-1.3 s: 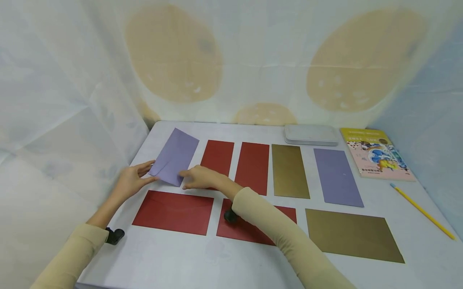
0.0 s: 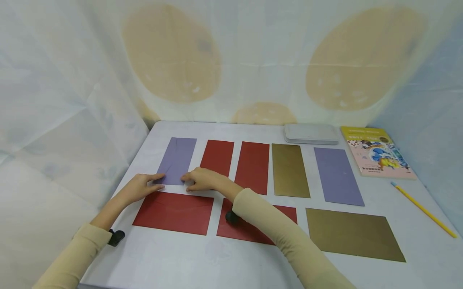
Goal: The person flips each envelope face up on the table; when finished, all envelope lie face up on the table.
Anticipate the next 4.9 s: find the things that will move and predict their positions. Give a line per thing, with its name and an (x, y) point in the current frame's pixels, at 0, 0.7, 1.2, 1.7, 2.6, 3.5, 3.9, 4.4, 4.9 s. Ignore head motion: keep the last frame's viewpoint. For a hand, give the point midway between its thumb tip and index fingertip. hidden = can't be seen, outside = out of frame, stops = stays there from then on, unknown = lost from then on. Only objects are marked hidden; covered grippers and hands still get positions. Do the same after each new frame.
left hand: (165, 182) (181, 177) (203, 179) (208, 181) (207, 180) (208, 180) (210, 180) stops
right hand: (185, 185) (203, 165) (224, 148) (233, 145) (233, 145) (233, 138) (234, 135) (233, 133) (230, 131)

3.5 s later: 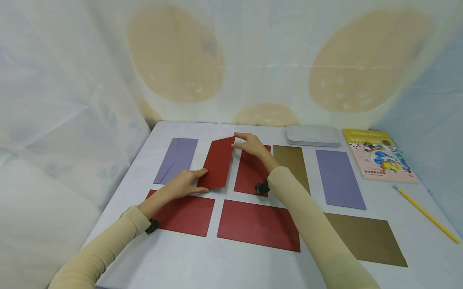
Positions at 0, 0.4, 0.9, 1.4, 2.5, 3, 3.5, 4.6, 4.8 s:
red envelope: (217, 164) (219, 162) (221, 159) (221, 158) (217, 159) (215, 158) (208, 157) (211, 161) (212, 162)
left hand: (209, 181) (211, 181) (212, 179) (213, 178) (210, 174) (207, 172) (197, 168) (197, 173) (198, 175)
right hand: (234, 139) (235, 136) (234, 134) (232, 132) (226, 130) (226, 128) (224, 146) (222, 162) (223, 164)

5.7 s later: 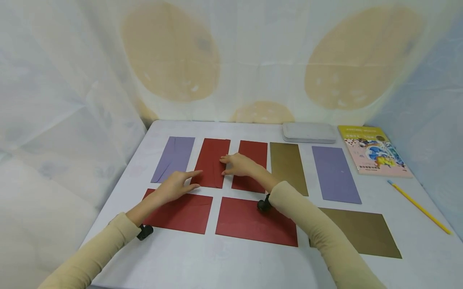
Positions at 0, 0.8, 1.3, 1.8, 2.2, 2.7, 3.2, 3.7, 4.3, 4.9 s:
left hand: (202, 179) (206, 182) (225, 182) (241, 185) (248, 183) (247, 180) stops
right hand: (222, 167) (222, 168) (235, 165) (253, 156) (260, 146) (263, 146) (263, 146) (264, 145) (264, 141) (266, 135)

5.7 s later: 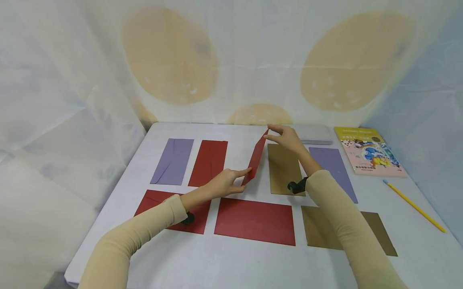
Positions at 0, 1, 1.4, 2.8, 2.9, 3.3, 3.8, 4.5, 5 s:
red envelope: (255, 158) (253, 159) (251, 159) (242, 162) (243, 163) stops
left hand: (249, 178) (249, 172) (248, 171) (231, 172) (231, 174) (233, 180) (233, 184) (236, 189) (238, 187)
right hand: (268, 131) (262, 129) (259, 128) (254, 158) (254, 159) (255, 160) (255, 160) (256, 167) (258, 166)

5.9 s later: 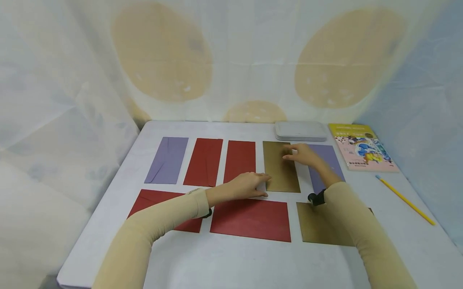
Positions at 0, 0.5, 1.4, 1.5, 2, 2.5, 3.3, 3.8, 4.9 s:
gold envelope: (281, 167) (281, 167) (279, 167) (279, 168) (280, 167) (280, 165) (282, 161) (288, 158) (279, 161)
left hand: (270, 187) (276, 183) (273, 183) (273, 183) (273, 183) (273, 184) (273, 182) (279, 182) (277, 170)
right hand: (284, 152) (291, 146) (290, 148) (290, 147) (290, 147) (289, 144) (295, 134) (297, 132) (285, 129)

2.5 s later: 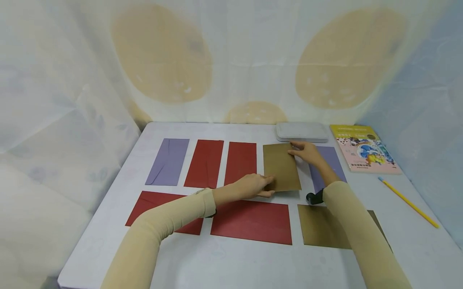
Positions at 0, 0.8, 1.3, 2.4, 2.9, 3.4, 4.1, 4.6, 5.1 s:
gold envelope: (281, 167) (283, 162) (289, 160) (280, 163) (274, 161) (273, 164) (280, 169) stops
left hand: (274, 186) (274, 184) (280, 184) (278, 172) (268, 170) (264, 173) (268, 183) (263, 188) (276, 185)
right hand: (290, 146) (296, 136) (298, 133) (286, 130) (287, 141) (283, 162) (287, 165) (285, 164) (300, 158)

